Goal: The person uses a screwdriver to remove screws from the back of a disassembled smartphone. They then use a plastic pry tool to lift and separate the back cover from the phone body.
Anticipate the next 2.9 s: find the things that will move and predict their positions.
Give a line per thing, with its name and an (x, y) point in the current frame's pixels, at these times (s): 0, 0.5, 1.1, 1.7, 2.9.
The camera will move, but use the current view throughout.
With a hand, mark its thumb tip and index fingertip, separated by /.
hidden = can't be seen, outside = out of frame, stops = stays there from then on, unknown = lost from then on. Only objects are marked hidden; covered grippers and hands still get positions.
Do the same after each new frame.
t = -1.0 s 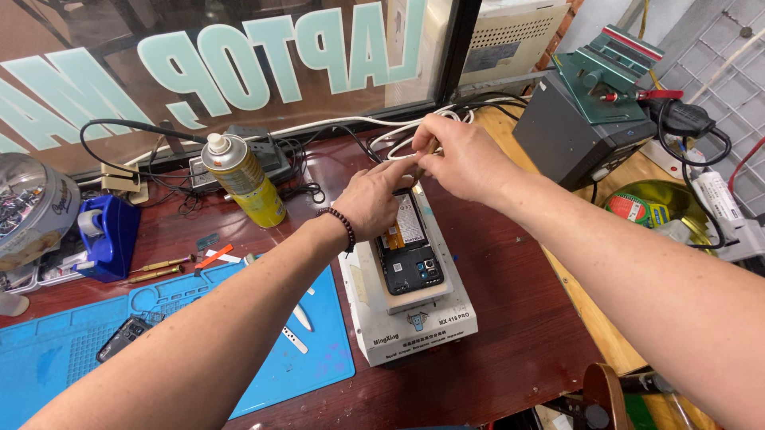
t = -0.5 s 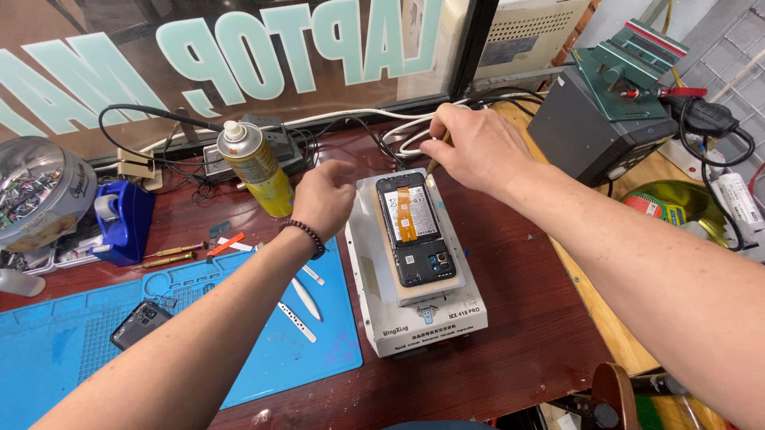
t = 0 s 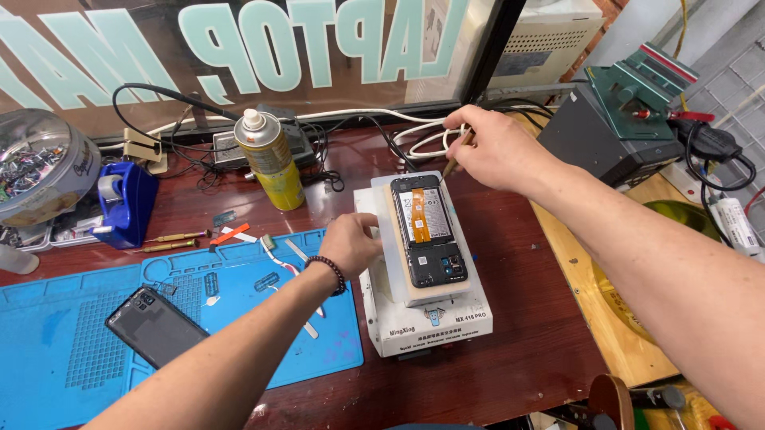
left hand: (387, 241)/(383, 229) (394, 253)/(386, 251) (381, 256)/(380, 247) (349, 187)/(340, 179) (391, 177)/(394, 174)
right hand: (451, 147)/(450, 129) (448, 148)/(444, 133) (446, 154)/(441, 143) (455, 141)/(450, 126) (456, 145)/(449, 116)

